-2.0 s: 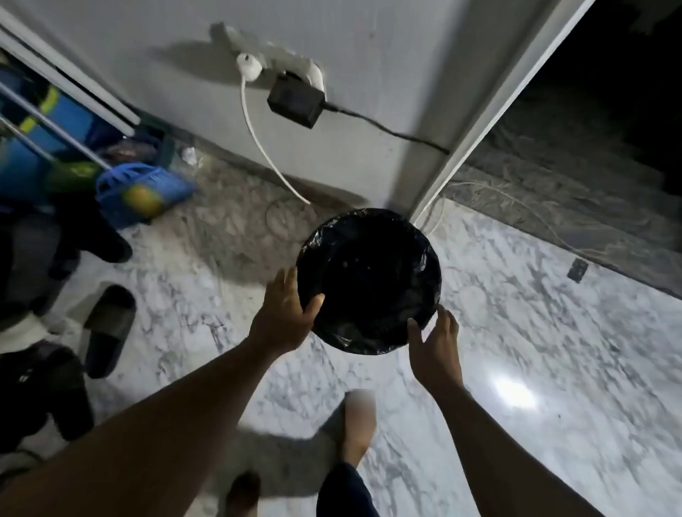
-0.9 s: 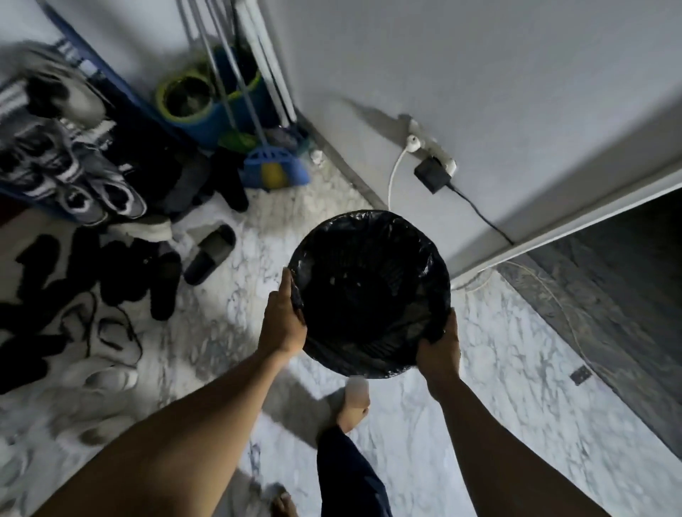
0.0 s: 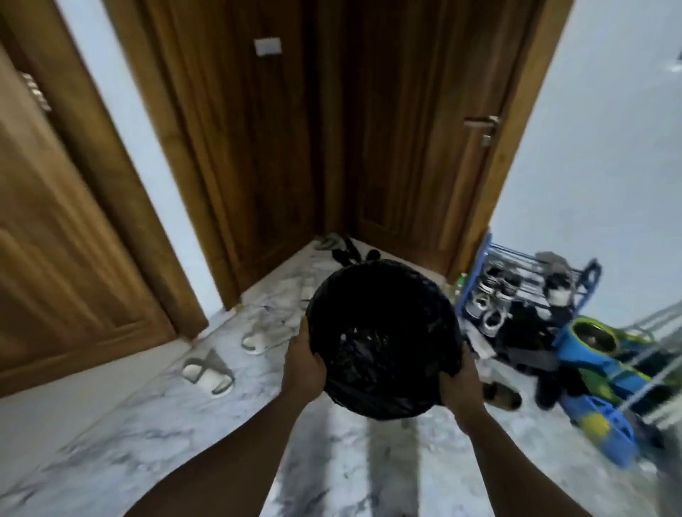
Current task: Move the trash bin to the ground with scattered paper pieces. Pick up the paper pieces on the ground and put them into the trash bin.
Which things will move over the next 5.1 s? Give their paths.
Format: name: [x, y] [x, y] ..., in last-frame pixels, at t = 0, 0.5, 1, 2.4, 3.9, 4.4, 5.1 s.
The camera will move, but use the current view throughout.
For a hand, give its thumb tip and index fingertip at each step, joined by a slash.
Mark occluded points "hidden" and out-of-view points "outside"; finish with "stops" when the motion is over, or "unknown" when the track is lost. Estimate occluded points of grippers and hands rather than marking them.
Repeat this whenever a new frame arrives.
black mesh trash bin with liner: [384, 339] [56, 392] outside hidden hidden hidden hidden
left hand: [327, 337]/[316, 305] outside outside unknown
right hand: [440, 369]/[451, 337] [147, 369]/[167, 339] outside unknown

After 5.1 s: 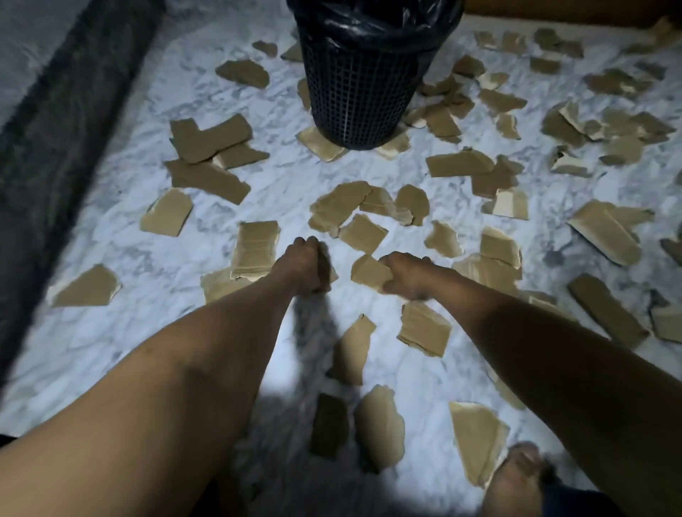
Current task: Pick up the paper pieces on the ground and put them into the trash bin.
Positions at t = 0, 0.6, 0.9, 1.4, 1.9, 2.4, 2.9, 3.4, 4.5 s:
bunch of torn cardboard scraps: [324, 271] [367, 334] [378, 336] [395, 391] [397, 388] [399, 386] [393, 425] [429, 368] [234, 370]
bunch of torn cardboard scraps: [372, 272] [399, 286] [417, 302] [407, 302] [399, 293] [399, 288] [457, 436] [509, 376] [353, 241]
left hand: [327, 289]/[313, 253] [368, 349]/[360, 333] [373, 336]/[373, 307] [389, 406]/[393, 394] [401, 390]/[419, 381] [375, 383]/[390, 378] [391, 414]/[392, 406] [421, 379]/[423, 373] [262, 342]/[250, 339]
right hand: [383, 287]/[379, 270] [413, 299]/[413, 275] [408, 300]/[415, 275] [405, 309]/[415, 293] [397, 300]/[406, 286] [395, 298]/[403, 287] [475, 426]/[464, 407] [531, 391]/[510, 355] [341, 254]/[352, 220]

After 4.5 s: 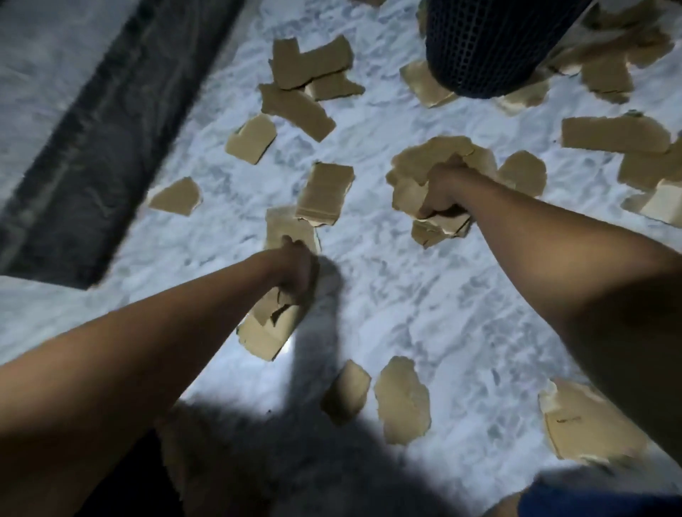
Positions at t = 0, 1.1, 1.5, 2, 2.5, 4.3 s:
bunch of torn cardboard scraps: [275, 306] [278, 329] [223, 320] [250, 351] [352, 391] [572, 433]
bunch of torn cardboard scraps: [432, 208] [314, 280] [284, 252] [286, 264] [309, 265] outside
left hand: [306, 288]/[297, 282] [281, 317]/[268, 284] [223, 305]/[210, 296] [268, 352]/[263, 336] [346, 394]/[371, 357] [585, 435]/[600, 387]
right hand: [411, 219]/[437, 183] [296, 284]/[302, 254] [270, 243]/[298, 225] [277, 272]/[293, 240] [295, 268]/[307, 237] outside

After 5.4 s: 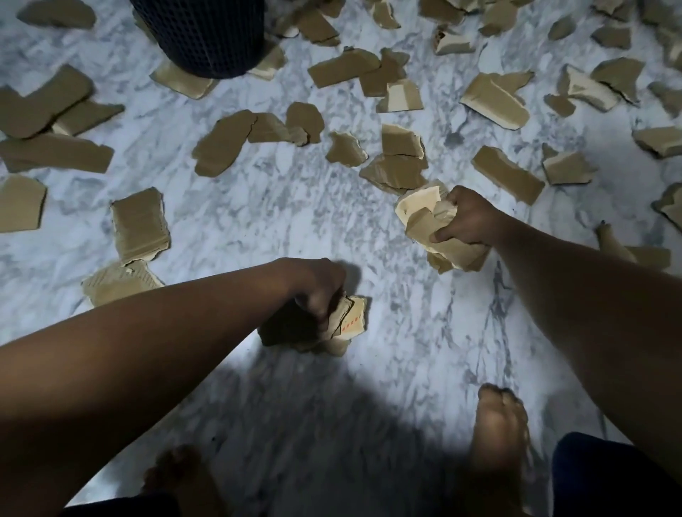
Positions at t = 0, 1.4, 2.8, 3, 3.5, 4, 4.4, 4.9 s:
bunch of torn cardboard scraps: [320, 323] [273, 266] [322, 228] [321, 227] [321, 230] [244, 242] [151, 291] [136, 301]
bunch of torn cardboard scraps: [442, 232] [343, 229] [395, 170] [392, 172] [387, 200] [353, 227] [286, 229] [293, 247]
left hand: [326, 330]/[332, 307] [286, 257]/[274, 251] [337, 212]/[316, 208] [340, 214]/[317, 210] [330, 210]/[311, 203] [267, 221]/[238, 222] [153, 266]/[123, 276] [150, 282]/[137, 281]
right hand: [431, 242]/[444, 207] [324, 231]/[327, 204] [373, 164]/[386, 150] [369, 168]/[391, 147] [368, 202]/[376, 174] [330, 234]/[338, 196] [262, 233]/[264, 197] [265, 258]/[277, 222]

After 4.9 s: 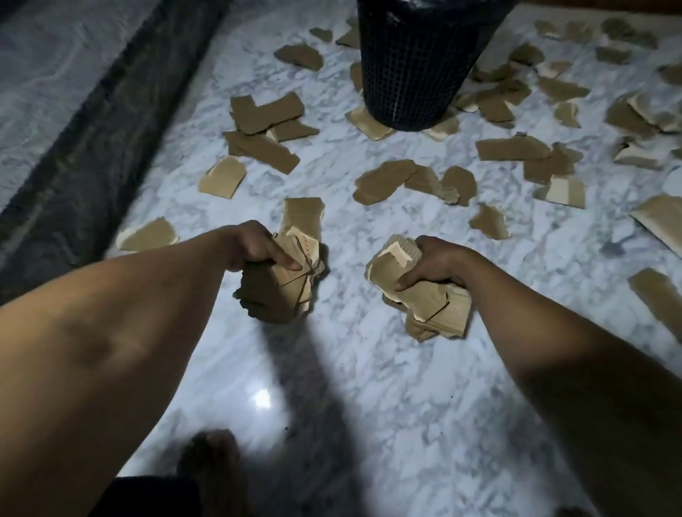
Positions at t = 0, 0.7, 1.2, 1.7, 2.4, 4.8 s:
bunch of torn cardboard scraps: [280, 281] [318, 236] [323, 229] [210, 237] [177, 247] outside
bunch of torn cardboard scraps: [416, 290] [378, 270] [369, 259] [279, 241] [222, 201] outside
left hand: [298, 271]/[285, 266] [332, 222]/[312, 217] [332, 225]/[321, 214] [217, 233]/[204, 227] [200, 245]/[167, 231] outside
right hand: [391, 290]/[407, 263] [357, 274]/[365, 252] [343, 263]/[357, 239] [275, 244]/[278, 230] [223, 214]/[220, 185] outside

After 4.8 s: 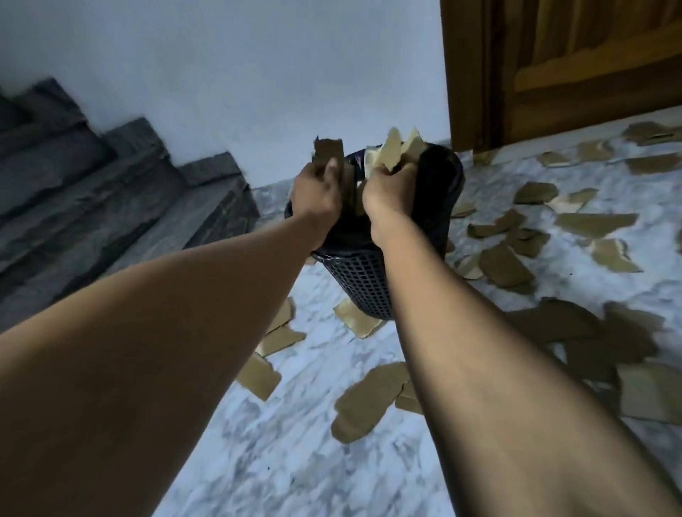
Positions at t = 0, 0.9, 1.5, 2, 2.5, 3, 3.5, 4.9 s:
black mesh trash bin with liner: [373, 247] [372, 139] [241, 200] [228, 232] [221, 233] stops
bunch of wide cardboard pieces: [279, 316] [279, 316] [279, 316] [279, 316] [279, 316] [269, 323] [243, 335] [253, 367]
bunch of long cardboard pieces: [258, 375] [258, 375] [258, 375] [258, 375] [258, 375] [252, 375] [292, 368] [353, 336]
left hand: [331, 162]/[331, 168] [291, 169]/[299, 160] [164, 225]/[170, 216] [153, 228]/[168, 252] [216, 311]/[214, 315] [260, 329]/[252, 310] [239, 324]/[231, 331] [249, 364]/[239, 350]
right hand: [382, 164]/[404, 155] [396, 150]/[407, 156] [243, 218]/[246, 219] [220, 225]/[216, 219] [262, 305]/[274, 303] [264, 370]/[261, 357] [275, 353]/[298, 338] [330, 323]/[355, 316]

